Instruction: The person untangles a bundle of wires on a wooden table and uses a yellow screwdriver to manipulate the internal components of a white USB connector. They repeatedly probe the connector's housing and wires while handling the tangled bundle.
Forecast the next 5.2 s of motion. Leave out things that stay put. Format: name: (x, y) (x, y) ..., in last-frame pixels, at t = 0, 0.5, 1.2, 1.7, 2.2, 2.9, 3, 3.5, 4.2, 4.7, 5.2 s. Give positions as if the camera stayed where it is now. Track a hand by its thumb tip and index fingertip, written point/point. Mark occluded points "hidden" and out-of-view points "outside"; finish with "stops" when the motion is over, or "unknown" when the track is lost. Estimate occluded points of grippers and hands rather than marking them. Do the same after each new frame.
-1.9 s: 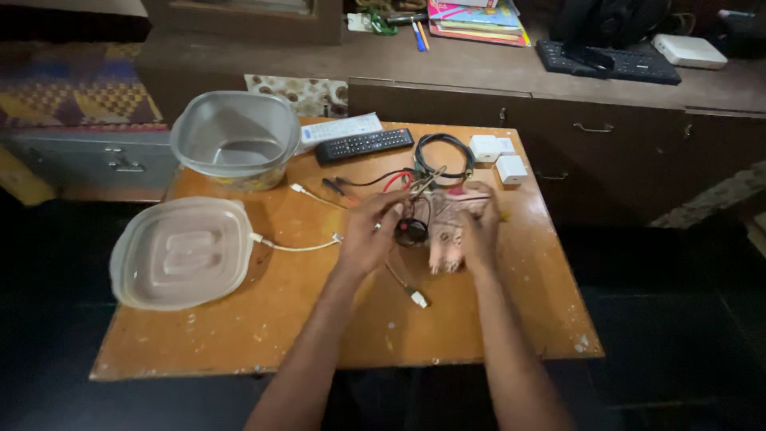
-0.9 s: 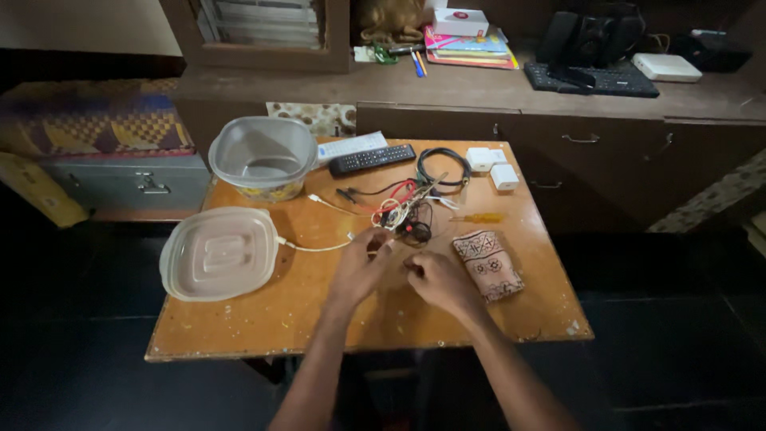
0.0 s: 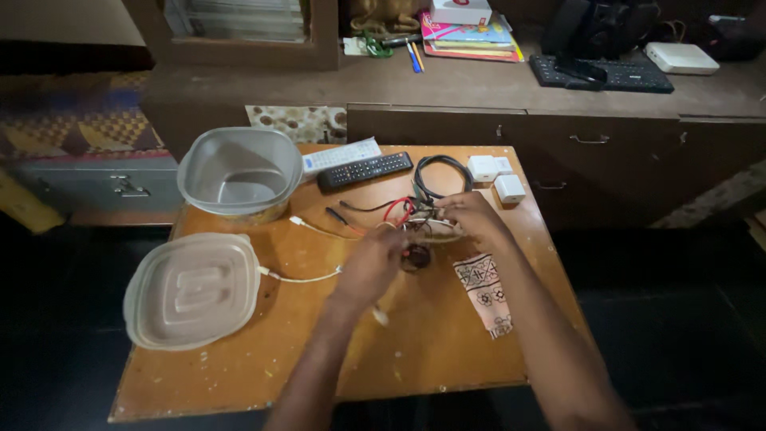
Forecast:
left hand: (397, 246)/(412, 238) (414, 150)/(425, 136) (407, 195)/(413, 180) (403, 181)/(409, 172) (408, 199)/(414, 181) (414, 196)/(416, 185) (413, 193)/(413, 182) (407, 190)/(413, 185) (400, 186)/(402, 182) (400, 185)/(402, 182) (394, 178)/(396, 173)
right hand: (446, 214)/(438, 209) (453, 194)/(439, 206) (458, 197)/(441, 189) (454, 192)/(443, 185) (445, 185)/(443, 182) (433, 190)/(433, 187) (433, 190)/(433, 187) (441, 186)/(440, 184) (440, 188)/(438, 186) (449, 186)/(448, 178) (453, 196)/(441, 182)

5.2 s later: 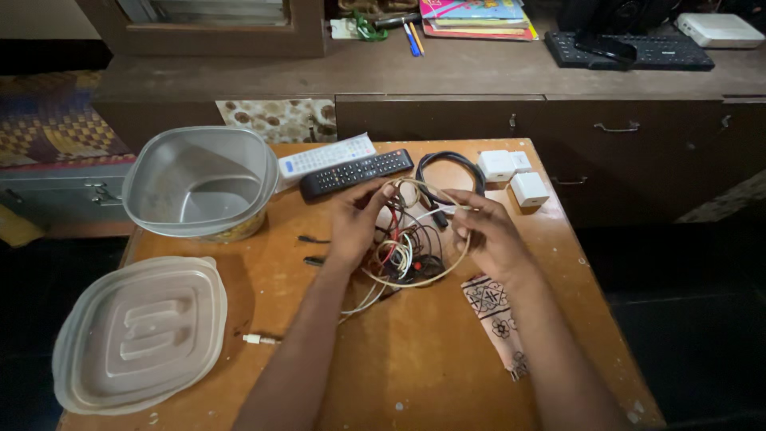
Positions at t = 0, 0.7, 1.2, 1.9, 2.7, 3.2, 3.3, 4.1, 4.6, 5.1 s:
left hand: (390, 192)/(393, 184) (402, 202)/(405, 182) (410, 209)/(405, 183) (408, 206)/(401, 180) (409, 208)/(402, 177) (400, 200)/(386, 187) (398, 199)/(384, 189) (401, 202)/(384, 208) (381, 187)/(381, 186) (364, 181)/(372, 179)
right hand: (463, 213)/(447, 194) (463, 200)/(459, 192) (442, 210)/(439, 197) (441, 208)/(439, 199) (440, 209)/(439, 198) (445, 215)/(442, 206) (445, 218)/(441, 212) (444, 206)/(442, 196) (443, 212)/(442, 201) (450, 216)/(446, 202)

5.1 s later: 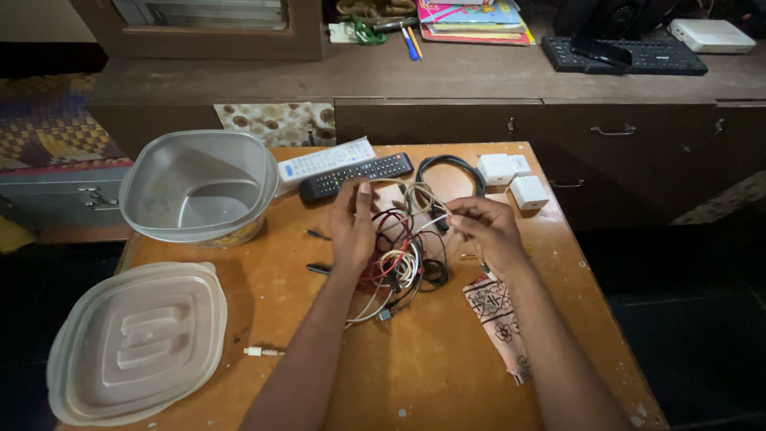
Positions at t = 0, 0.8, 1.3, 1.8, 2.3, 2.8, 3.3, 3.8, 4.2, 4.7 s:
left hand: (366, 184)/(373, 183) (398, 207)/(405, 192) (390, 206)/(395, 191) (407, 212)/(416, 194) (392, 198)/(395, 193) (388, 198)/(385, 175) (392, 200)/(395, 191) (407, 214)/(418, 192) (399, 205)/(403, 197) (371, 187)/(371, 180)

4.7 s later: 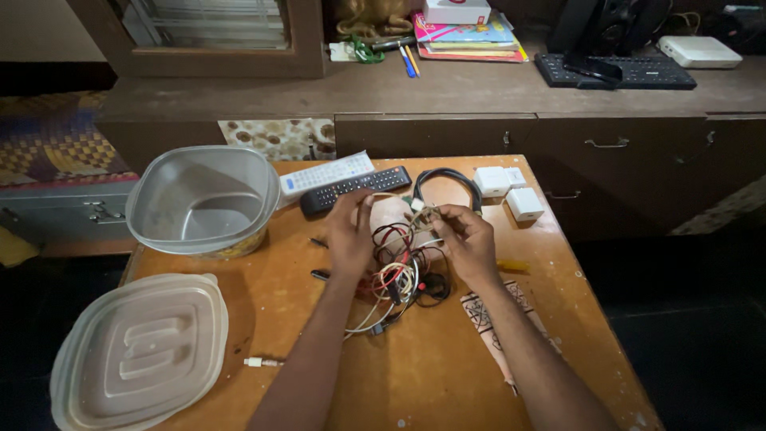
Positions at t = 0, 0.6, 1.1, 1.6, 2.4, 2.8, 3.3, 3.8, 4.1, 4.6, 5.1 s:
left hand: (369, 198)/(369, 192) (320, 190)/(319, 179) (320, 189)/(316, 170) (346, 208)/(344, 177) (403, 255)/(396, 249) (397, 246)/(397, 240) (397, 236)/(390, 231) (409, 242)/(410, 236) (408, 242)/(404, 232) (405, 240)/(408, 227) (397, 233)/(402, 201)
right hand: (436, 223)/(438, 212) (444, 214)/(444, 209) (459, 224)/(456, 205) (455, 220)/(452, 213) (452, 217)/(450, 211) (459, 221)/(449, 200) (443, 225)/(443, 195) (445, 214)/(445, 192) (444, 218)/(445, 204) (455, 208)/(456, 190) (419, 242)/(422, 213)

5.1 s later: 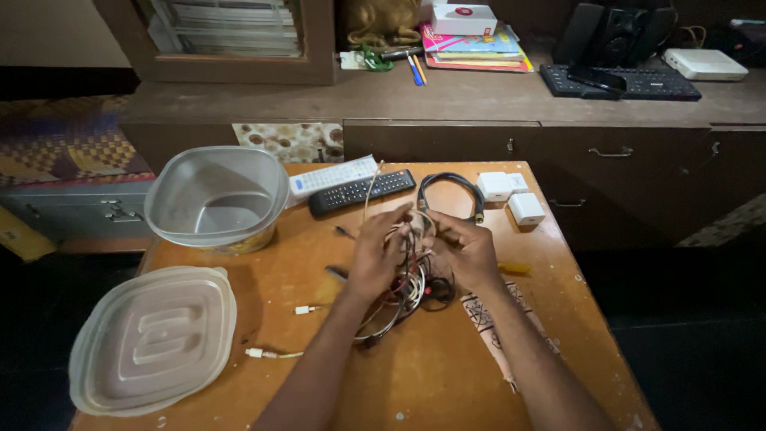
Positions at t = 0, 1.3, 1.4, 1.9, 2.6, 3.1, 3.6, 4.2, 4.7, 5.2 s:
left hand: (403, 233)/(409, 202) (397, 220)/(397, 215) (396, 220)/(397, 214) (396, 219)/(397, 214) (394, 219)/(395, 215) (396, 221)/(395, 215) (395, 221)/(393, 217) (396, 222)/(396, 215) stops
right hand: (425, 243)/(428, 215) (434, 234)/(428, 235) (437, 231)/(432, 234) (428, 240)/(426, 237) (425, 246)/(421, 237) (453, 218)/(444, 217) (470, 210)/(456, 216) (450, 218)/(441, 223) (443, 224)/(435, 231) (483, 204)/(474, 209)

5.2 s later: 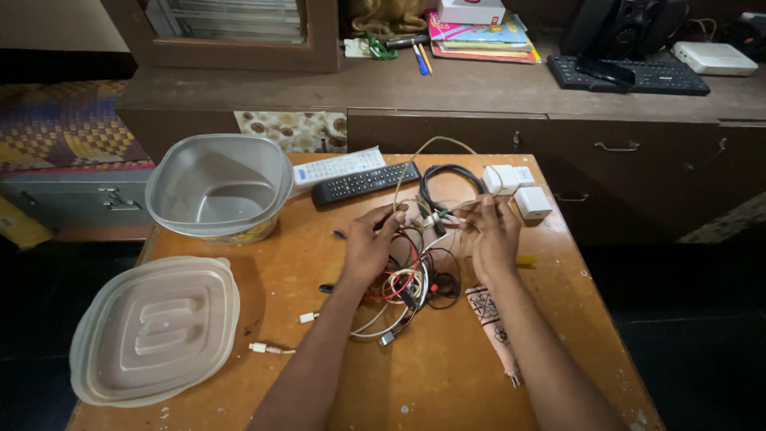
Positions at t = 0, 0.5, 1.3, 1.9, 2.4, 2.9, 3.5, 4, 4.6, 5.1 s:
left hand: (401, 216)/(404, 208) (401, 221)/(405, 211) (392, 213)/(379, 192) (368, 201)/(396, 198) (379, 203)/(376, 193) (380, 203)/(379, 199) (419, 234)/(416, 229) (390, 206)/(402, 207) (415, 232)/(422, 228) (424, 234)/(427, 233)
right hand: (488, 198)/(478, 202) (517, 194)/(509, 183) (488, 202)/(480, 201) (480, 209)/(466, 202) (484, 215)/(466, 210) (489, 206)/(474, 203) (471, 209)/(461, 193) (472, 207)/(480, 181) (483, 204)/(481, 181) (436, 225)/(435, 223)

